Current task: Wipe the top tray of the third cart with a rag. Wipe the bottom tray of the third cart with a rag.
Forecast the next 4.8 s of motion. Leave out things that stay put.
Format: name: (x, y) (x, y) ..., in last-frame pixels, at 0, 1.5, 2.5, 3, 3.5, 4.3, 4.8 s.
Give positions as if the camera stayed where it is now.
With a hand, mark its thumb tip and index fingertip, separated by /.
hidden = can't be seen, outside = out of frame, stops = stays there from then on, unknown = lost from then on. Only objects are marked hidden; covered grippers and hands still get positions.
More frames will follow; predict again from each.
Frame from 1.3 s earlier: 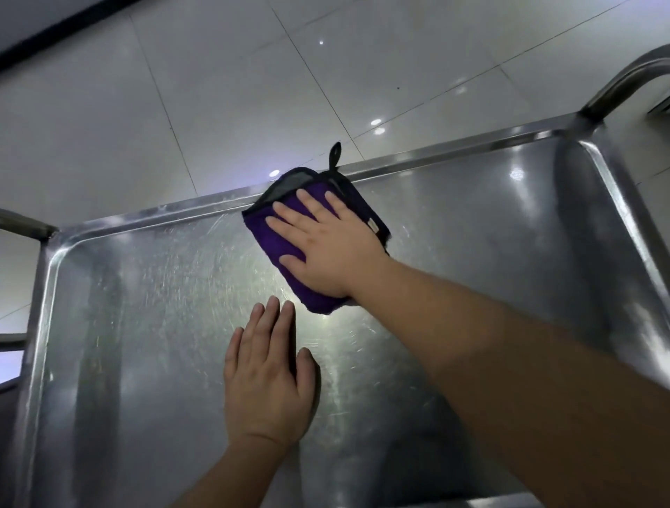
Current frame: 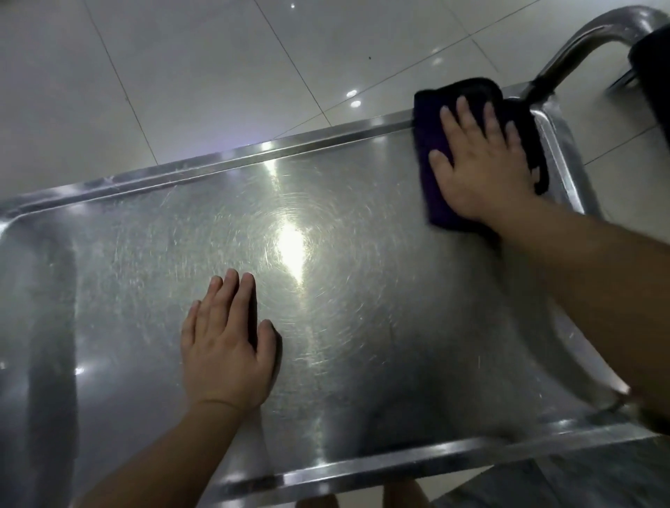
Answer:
purple rag with black trim: (473, 152) (355, 401) (324, 409) outside outside outside outside
left hand: (261, 320)/(241, 276) (252, 318)/(240, 277) (239, 320)/(239, 276) (201, 444)/(212, 390) outside outside outside
right hand: (439, 149)/(453, 108) (320, 443)/(321, 380) (276, 437)/(286, 388) outside outside outside outside

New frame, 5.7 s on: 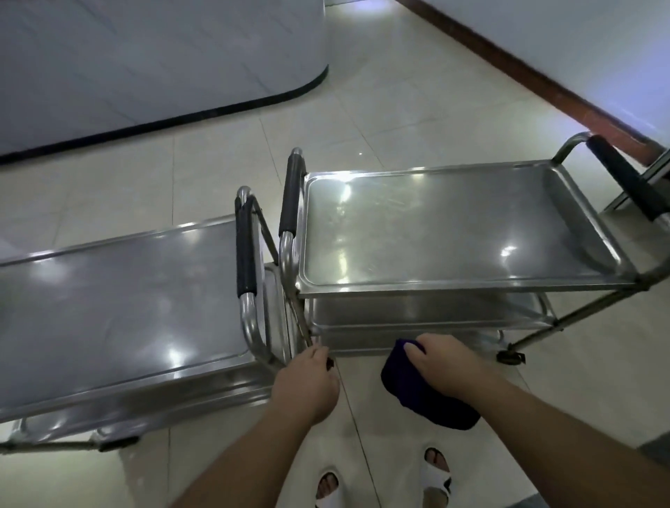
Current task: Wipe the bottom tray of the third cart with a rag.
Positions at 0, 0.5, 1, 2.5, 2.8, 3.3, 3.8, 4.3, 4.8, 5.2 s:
purple rag with black trim: (423, 390) (428, 361) (378, 327) (325, 300) (366, 284) (348, 276) (342, 304) (376, 304) (345, 313) (426, 310)
left hand: (333, 364)/(328, 350) (348, 373)/(341, 360) (329, 355)/(324, 351) (302, 306)/(304, 310) (300, 307)/(304, 314) (300, 307)/(305, 315) (301, 307)/(305, 314) (301, 307)/(305, 313) (302, 306)/(305, 312) (304, 307)/(300, 309)
right hand: (408, 342)/(418, 365) (415, 324)/(421, 344) (376, 302)/(378, 317) (307, 307)/(305, 304) (355, 287)/(359, 277) (336, 273)/(339, 270) (333, 306)/(331, 297) (365, 304)/(368, 303) (337, 316)/(334, 308) (416, 306)/(416, 296)

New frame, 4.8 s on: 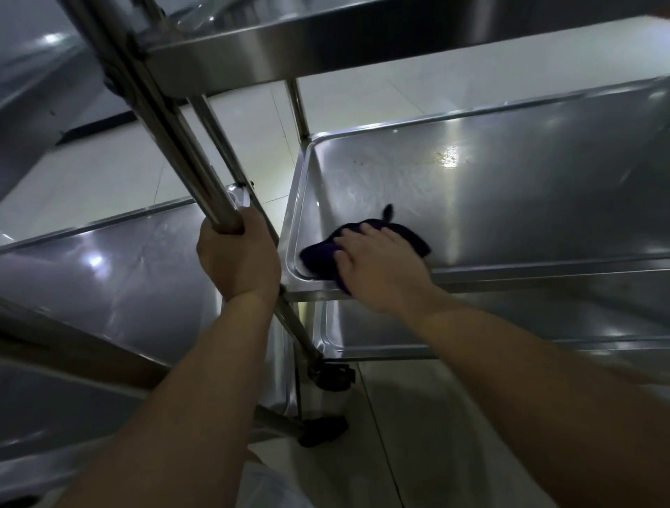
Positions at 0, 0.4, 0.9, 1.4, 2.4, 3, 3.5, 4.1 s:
purple rag with black trim: (362, 249) (563, 232) (566, 229) (567, 226) (503, 190) outside (577, 206) outside
left hand: (243, 208)/(248, 219) (242, 204)/(238, 217) (371, 289)/(345, 270) (465, 221)/(448, 206) (467, 224)/(445, 212) (468, 227)/(446, 212) (466, 227)/(447, 213) (455, 228)/(443, 213)
right hand: (341, 251)/(339, 242) (538, 222)/(529, 208) (533, 224)/(525, 208) (536, 224)/(529, 206) (484, 194)/(473, 188) outside (564, 209)/(538, 200) outside

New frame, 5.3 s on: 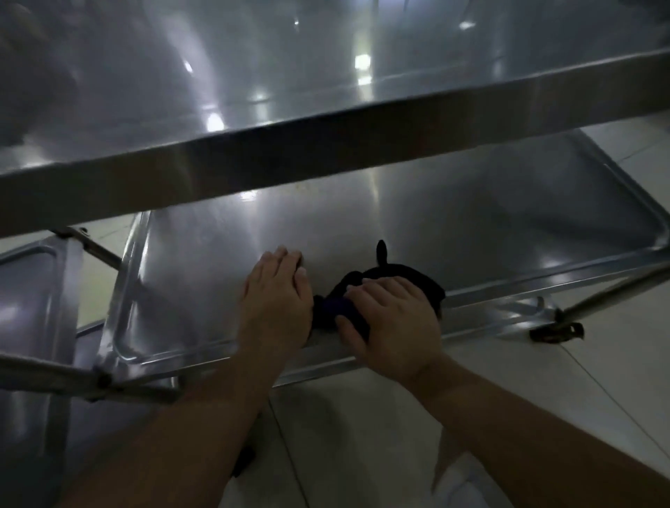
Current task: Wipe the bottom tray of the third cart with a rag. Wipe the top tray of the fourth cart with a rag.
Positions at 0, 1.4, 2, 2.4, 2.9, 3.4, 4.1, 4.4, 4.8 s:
purple rag with black trim: (379, 295) hidden hidden hidden hidden hidden hidden hidden outside

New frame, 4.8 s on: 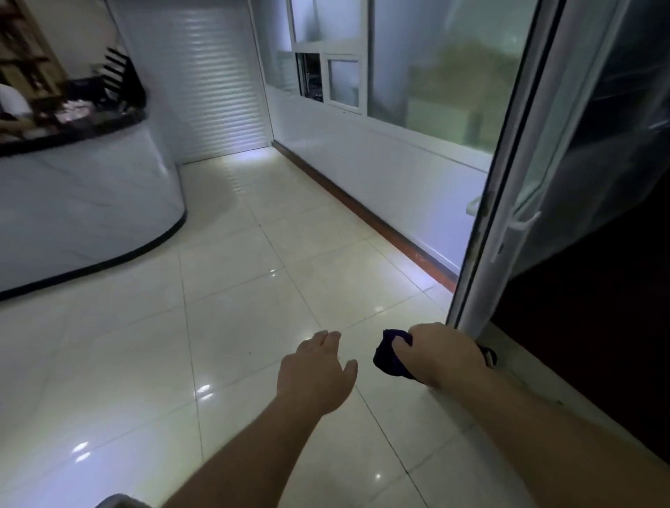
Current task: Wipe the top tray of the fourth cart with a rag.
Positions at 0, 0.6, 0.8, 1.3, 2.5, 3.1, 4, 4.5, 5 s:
purple rag with black trim: (400, 354) (276, 273) (230, 273) (144, 267) outside outside outside outside outside
left hand: (354, 355)/(338, 326) (252, 292)/(231, 287) (208, 292)/(189, 292) (118, 288)/(99, 293) outside (54, 411)/(66, 436) (153, 499)/outside outside outside
right hand: (397, 334)/(413, 354) (270, 261)/(287, 270) (223, 264)/(241, 270) (137, 258)/(156, 261) outside outside outside outside outside

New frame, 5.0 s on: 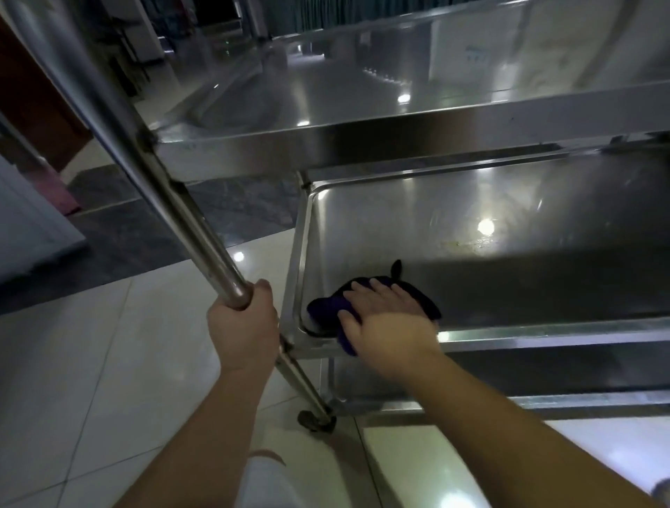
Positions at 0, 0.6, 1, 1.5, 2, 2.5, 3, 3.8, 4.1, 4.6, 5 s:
purple rag with black trim: (368, 308) (337, 302) (337, 235) (349, 281) (463, 238) (330, 316) (494, 296) (496, 299) (562, 294) outside (548, 237)
left hand: (262, 287)/(264, 303) (260, 284)/(258, 306) (262, 287)/(256, 307) (262, 287)/(262, 301) (264, 288)/(256, 307) (265, 286)/(261, 306) (273, 300)/(270, 307) (435, 285)/(423, 275) (455, 281)/(441, 278) (463, 290)/(436, 269) (463, 290)/(434, 271)
right hand: (344, 309)/(344, 290) (309, 301)/(306, 282) (314, 227)/(323, 229) (329, 276)/(326, 268) (436, 227)/(442, 232) (293, 316)/(283, 308) (468, 287)/(455, 276) (467, 291)/(456, 275) (537, 285)/(522, 270) outside (519, 230)/(514, 231)

